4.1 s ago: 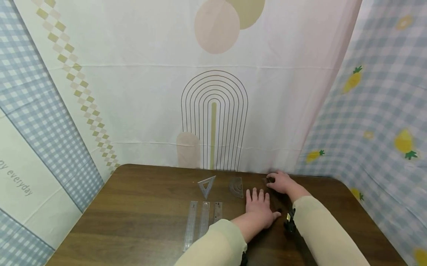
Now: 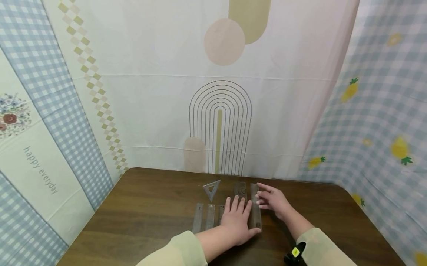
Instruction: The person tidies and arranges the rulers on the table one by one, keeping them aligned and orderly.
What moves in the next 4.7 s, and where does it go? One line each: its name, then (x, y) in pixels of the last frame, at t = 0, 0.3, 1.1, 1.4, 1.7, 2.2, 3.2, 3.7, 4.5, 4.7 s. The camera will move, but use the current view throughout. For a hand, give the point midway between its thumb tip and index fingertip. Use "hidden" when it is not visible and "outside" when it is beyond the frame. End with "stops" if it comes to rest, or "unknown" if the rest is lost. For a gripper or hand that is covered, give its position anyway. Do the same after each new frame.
clear straight ruler with dark square label: (256, 206) (254, 210) (245, 223) (242, 226) (241, 227) (238, 228) stops
left hand: (258, 215) (256, 218) (247, 232) (245, 235) (243, 236) (240, 238) unknown
right hand: (259, 188) (257, 191) (248, 203) (245, 205) (243, 206) (240, 208) stops

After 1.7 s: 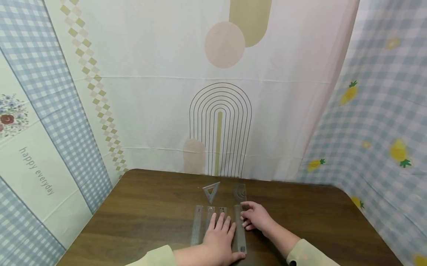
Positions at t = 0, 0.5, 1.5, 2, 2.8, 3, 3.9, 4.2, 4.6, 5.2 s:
right hand: (242, 208) (240, 210) (238, 213) (237, 212) (238, 212) (238, 212) (238, 209) (238, 206) (236, 205) (229, 198)

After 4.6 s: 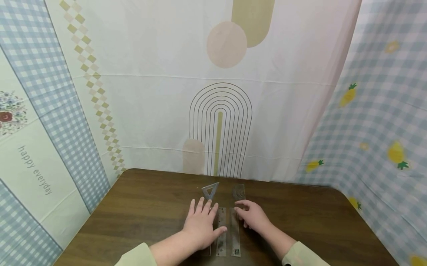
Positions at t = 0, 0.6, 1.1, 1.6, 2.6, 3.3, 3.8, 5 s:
left hand: (223, 216) (213, 203) (207, 194) (207, 192) unknown
right hand: (236, 205) (228, 199) (222, 194) (216, 190) (219, 184) stops

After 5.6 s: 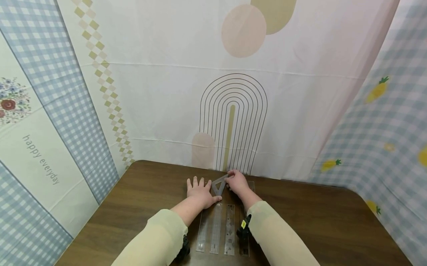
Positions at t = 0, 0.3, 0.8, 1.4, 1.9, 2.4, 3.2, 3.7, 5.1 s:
clear triangular set square: (220, 185) (220, 184) (219, 184) (221, 183) (226, 185) (233, 191) (247, 203) (253, 214) (261, 228)
right hand: (227, 176) (227, 175) (227, 174) (231, 173) (237, 176) (244, 181) (259, 195) (267, 206) (272, 219)

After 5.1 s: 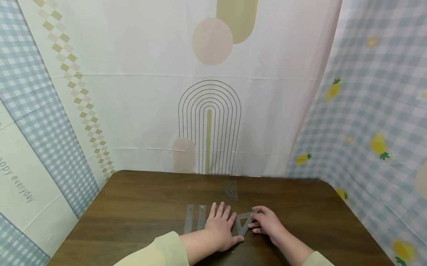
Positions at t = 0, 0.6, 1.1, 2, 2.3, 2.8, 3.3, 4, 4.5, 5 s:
clear triangular set square: (244, 221) (244, 222) (244, 223) (249, 230) (249, 233) (251, 236) (251, 238) (253, 241) stops
right hand: (253, 212) (248, 216) (248, 219) (253, 228) (254, 232) (256, 239) (257, 241) stops

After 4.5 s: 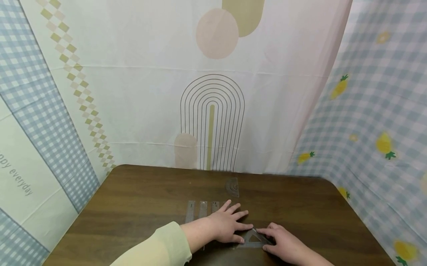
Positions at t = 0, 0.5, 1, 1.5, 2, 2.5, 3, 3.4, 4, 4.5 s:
right hand: (260, 240) (260, 241) (260, 241) (261, 239) (260, 230) (255, 222) (251, 213) (248, 202) (243, 190) (240, 183)

